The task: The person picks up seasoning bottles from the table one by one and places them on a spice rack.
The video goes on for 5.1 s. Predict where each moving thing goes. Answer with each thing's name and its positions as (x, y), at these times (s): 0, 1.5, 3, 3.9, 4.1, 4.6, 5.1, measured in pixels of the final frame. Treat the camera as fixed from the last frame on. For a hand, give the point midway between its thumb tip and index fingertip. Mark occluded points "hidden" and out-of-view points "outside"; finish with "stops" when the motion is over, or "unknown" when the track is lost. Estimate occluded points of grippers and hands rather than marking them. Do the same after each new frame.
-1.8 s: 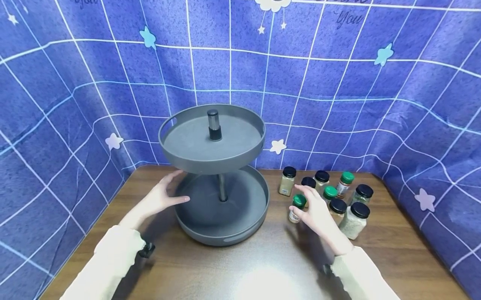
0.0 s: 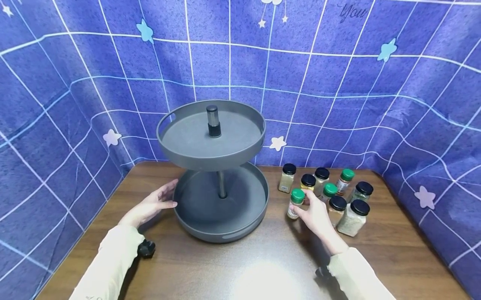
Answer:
small green-capped seasoning bottle: (295, 204) (266, 167) (252, 171) stops
right hand: (290, 199) (261, 160) (247, 166) (249, 164) (250, 163) (253, 161) (263, 158)

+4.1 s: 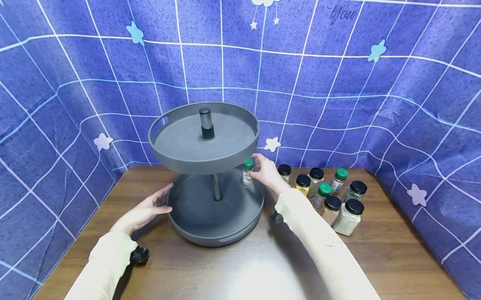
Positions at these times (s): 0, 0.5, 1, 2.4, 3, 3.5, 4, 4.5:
right hand: (245, 165) (248, 163) (258, 160) (326, 172) (345, 194) (348, 203) (347, 209) (346, 213)

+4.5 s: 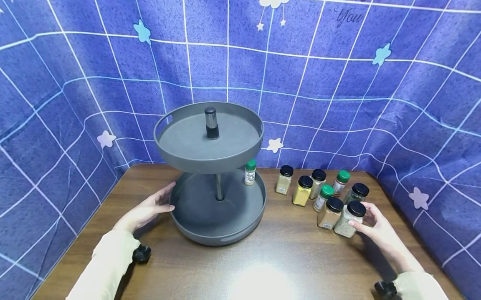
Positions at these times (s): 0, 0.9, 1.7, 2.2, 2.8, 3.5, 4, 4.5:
black-lidded jar of white seasoning: (349, 219) (349, 219) (354, 209) (359, 198) (350, 187) (323, 172) (300, 169) (284, 169)
right hand: (348, 214) (349, 213) (354, 202) (359, 191) (351, 179) (324, 165) (300, 162) (282, 162)

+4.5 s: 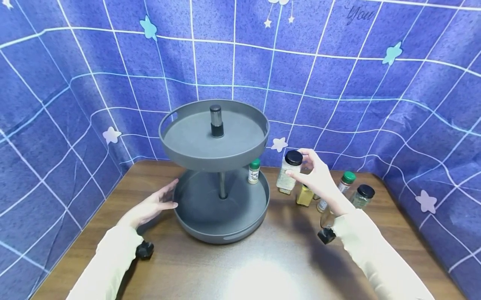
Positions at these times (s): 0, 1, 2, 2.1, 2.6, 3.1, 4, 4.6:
black-lidded jar of white seasoning: (289, 170) (265, 175) (260, 181) stops
right hand: (287, 162) (260, 168) (255, 174) (255, 174) (255, 175) (255, 176) (263, 167) (285, 157)

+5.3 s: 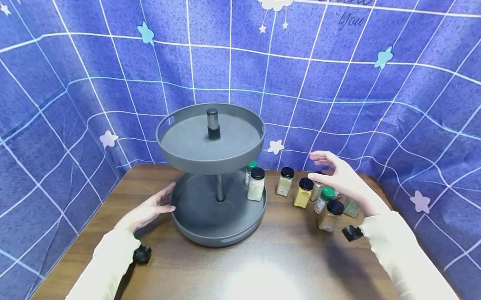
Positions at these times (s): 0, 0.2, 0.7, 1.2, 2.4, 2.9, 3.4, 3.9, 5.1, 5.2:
black-lidded jar of brown seasoning: (331, 216) (331, 216) (331, 216) (331, 216) (329, 215) (329, 215) (329, 216) (328, 210) (319, 198) (317, 196)
right hand: (305, 164) (313, 168) (325, 186) (330, 197) (328, 211) (327, 211) (327, 210) (326, 205) (318, 190) (316, 189)

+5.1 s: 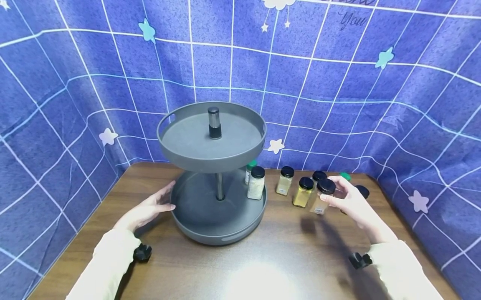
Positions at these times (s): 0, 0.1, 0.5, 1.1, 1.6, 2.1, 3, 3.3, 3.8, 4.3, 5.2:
black-lidded jar of brown seasoning: (322, 197) (320, 195) (309, 190) (295, 183) (282, 182) (270, 183) (259, 191) (258, 193) (257, 197) stops
right hand: (318, 189) (316, 188) (306, 183) (290, 177) (277, 175) (265, 177) (254, 185) (253, 187) (253, 191) (253, 193) (259, 189)

